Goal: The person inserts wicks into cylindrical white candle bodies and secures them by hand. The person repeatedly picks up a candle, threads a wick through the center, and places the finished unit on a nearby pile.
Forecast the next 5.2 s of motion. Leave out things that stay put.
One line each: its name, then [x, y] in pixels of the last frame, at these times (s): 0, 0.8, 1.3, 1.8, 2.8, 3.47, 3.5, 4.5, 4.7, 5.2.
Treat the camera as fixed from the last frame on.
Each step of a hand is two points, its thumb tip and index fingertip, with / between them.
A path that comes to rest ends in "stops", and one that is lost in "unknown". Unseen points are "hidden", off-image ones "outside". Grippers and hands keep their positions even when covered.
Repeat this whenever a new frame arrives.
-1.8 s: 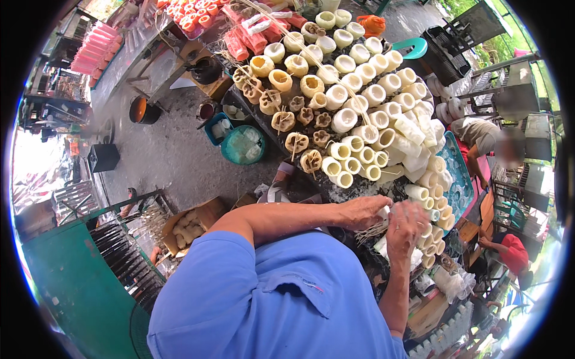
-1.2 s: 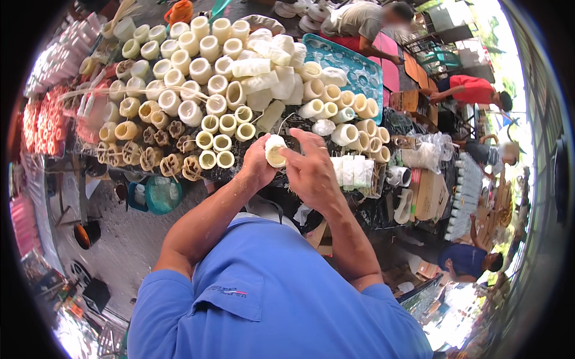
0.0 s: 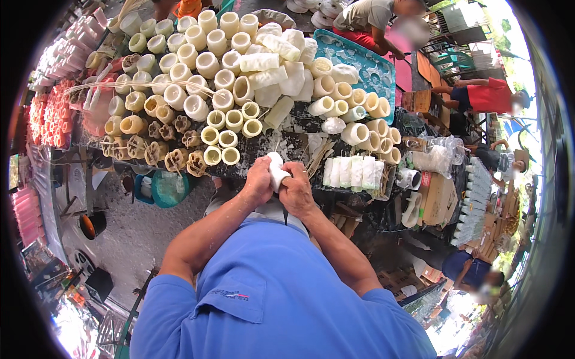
hollow white cylindrical candle body: [278, 171] [267, 172] [246, 141] [257, 141] stops
hollow white cylindrical candle body: [279, 113] [279, 113] [279, 113] [279, 113] [279, 113] [294, 131] [296, 137] [280, 163] stops
left hand: [266, 156]/[274, 156] [259, 163]/[266, 163] [248, 168]/[249, 161] [255, 164]/[249, 152] [295, 167]/[293, 167] [282, 175]/[271, 159] [284, 173]/[272, 154] [281, 171]/[280, 163] stops
right hand: [281, 185]/[279, 179] [279, 192]/[288, 165] [254, 154]/[252, 142] [323, 181]/[331, 175] [301, 149]/[301, 149] [289, 142]/[288, 139] [291, 150]/[291, 144] [301, 166]/[300, 164] [298, 167]/[299, 165] [294, 168]/[295, 166]

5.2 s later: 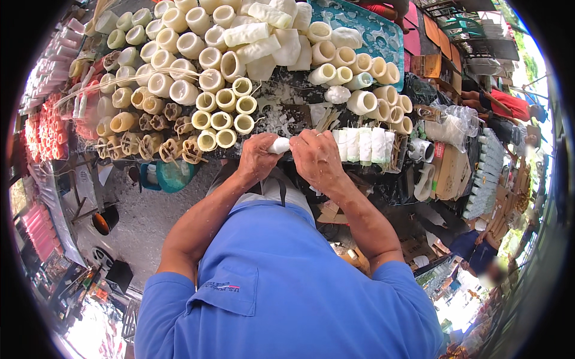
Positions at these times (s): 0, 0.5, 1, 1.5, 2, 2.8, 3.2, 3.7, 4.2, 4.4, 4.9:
hollow white cylindrical candle body: [279, 145] [278, 149] [280, 151] [281, 153] [282, 154] [284, 144] [287, 144] [286, 151] [292, 147] [285, 154] [261, 172]
short pale wick string: hidden hidden hidden hidden hidden [303, 151] [304, 157] [305, 163] [306, 169] [295, 179] [271, 186]
left hand: [283, 152]/[280, 139] [284, 157]/[281, 139] [289, 161]/[284, 141] [290, 163]/[284, 143] [290, 163]/[286, 143] [274, 123]/[290, 129] [273, 124]/[288, 128] [273, 131]/[287, 135] [275, 122]/[283, 124] [272, 130]/[276, 133] [252, 154]/[259, 158]
right hand: [294, 147]/[295, 144] [289, 152]/[290, 151] [293, 153]/[293, 152] [296, 154]/[296, 154] [296, 156]/[294, 153] [302, 160]/[304, 154] [290, 154]/[291, 151] [289, 163]/[286, 150] [305, 173]/[306, 167] [308, 186]/[307, 180] [274, 119]/[272, 111]

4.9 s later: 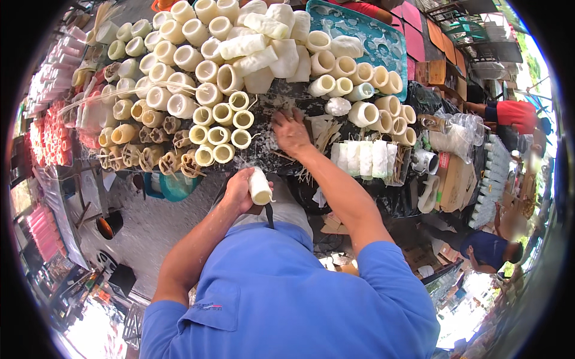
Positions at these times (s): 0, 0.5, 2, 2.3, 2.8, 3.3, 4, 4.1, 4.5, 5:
short pale wick string: [270, 200] hidden [269, 190] [270, 187] [269, 191] [262, 194] [263, 193] [264, 193] [267, 197] [264, 198]
flat metal scraper: hidden hidden [268, 116] [300, 109] [303, 112] [301, 120] [285, 105] [302, 104] [286, 106] [284, 106]
right hand: [274, 131]/[272, 123] [302, 148]/[303, 119] [263, 123]/[275, 121] [288, 117]/[296, 119] [292, 118]/[298, 123] [291, 128]/[297, 134] [279, 110]/[286, 113] [294, 110]/[300, 114] [281, 112]/[289, 115] [284, 112]/[291, 110]

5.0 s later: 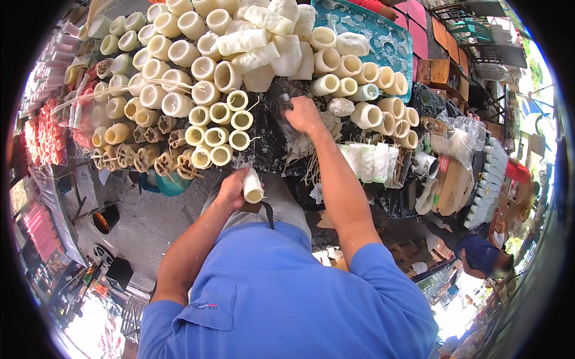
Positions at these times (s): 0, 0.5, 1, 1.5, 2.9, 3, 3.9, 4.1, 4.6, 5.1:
hollow white cylindrical candle body: [252, 187] [255, 186] [254, 188] [246, 187] [272, 163] [275, 161] [259, 104] stops
short pale wick string: [261, 197] [258, 198] [254, 198] [250, 198] [272, 173] hidden hidden hidden hidden hidden
flat metal scraper: [284, 103] [295, 105] [286, 103] [265, 129] [300, 132] stops
left hand: [245, 167]/[251, 171] [248, 167]/[254, 171] [250, 169]/[254, 173] [241, 167]/[250, 171] [261, 145]/[270, 149] [264, 145]/[273, 149] [252, 168]/[254, 173] [252, 169]/[254, 172] [259, 171]/[261, 174] [270, 177]/[267, 175]
right hand: [285, 110]/[291, 108] [285, 110]/[291, 114] [279, 112]/[285, 114] [267, 133]/[273, 135] [272, 185]/[277, 175] [275, 186]/[290, 162] [258, 113]/[262, 92] [268, 113]/[277, 88] [310, 116]/[324, 103] [291, 134]/[294, 122]

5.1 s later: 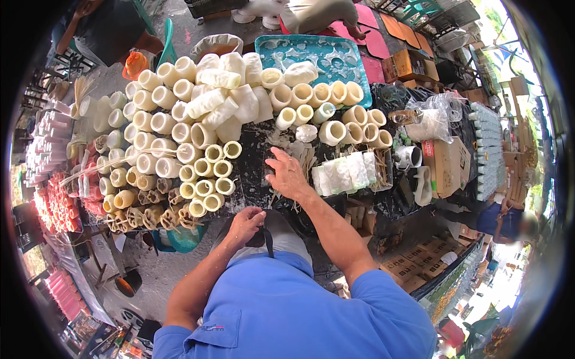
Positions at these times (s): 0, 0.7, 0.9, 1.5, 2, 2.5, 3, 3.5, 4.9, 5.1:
thin wooden wick-holder stick: hidden hidden [296, 202] [281, 199] [270, 195] [281, 149] [288, 116] stops
left hand: [263, 213]/[261, 213] [260, 215]/[256, 209] [256, 217]/[253, 209] [253, 220]/[251, 210] [270, 189]/[268, 193] [272, 148]/[271, 150] [278, 123]/[274, 120] [280, 117]/[278, 114] stops
right hand: [270, 171]/[270, 159] [308, 164]/[311, 160] [294, 188]/[298, 187] [276, 207]/[274, 211] [272, 199]/[273, 198] [290, 151]/[288, 149] [295, 120]/[299, 116] [296, 116]/[299, 114] [298, 114]/[299, 114] [298, 121]/[300, 119]

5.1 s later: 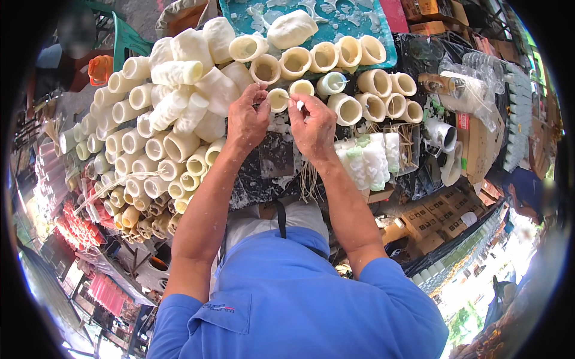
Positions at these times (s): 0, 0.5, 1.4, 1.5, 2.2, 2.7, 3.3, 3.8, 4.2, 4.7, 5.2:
thin wooden wick-holder stick: [279, 96] [283, 134] [282, 93] [281, 93] [279, 91] [290, 100] [290, 102] [289, 103] [297, 92] [294, 88] [300, 78]
left hand: [268, 99]/[262, 88] [279, 124]/[276, 128] [270, 96]/[268, 86] [270, 96]/[268, 86] [274, 94]/[271, 85] [275, 92]/[274, 83] [274, 91]/[276, 77] [275, 90]/[276, 76] [277, 92]/[278, 79] [279, 96]/[280, 86] [281, 98]/[281, 93]
right hand: [292, 103]/[295, 99] [290, 142]/[291, 138] [295, 98]/[291, 90] [295, 98]/[291, 90] [288, 94]/[292, 91] [293, 94]/[291, 93] [289, 93]/[289, 92] [293, 93]/[291, 92] [292, 94]/[294, 89] [294, 93]/[297, 92] [298, 89]/[296, 86]

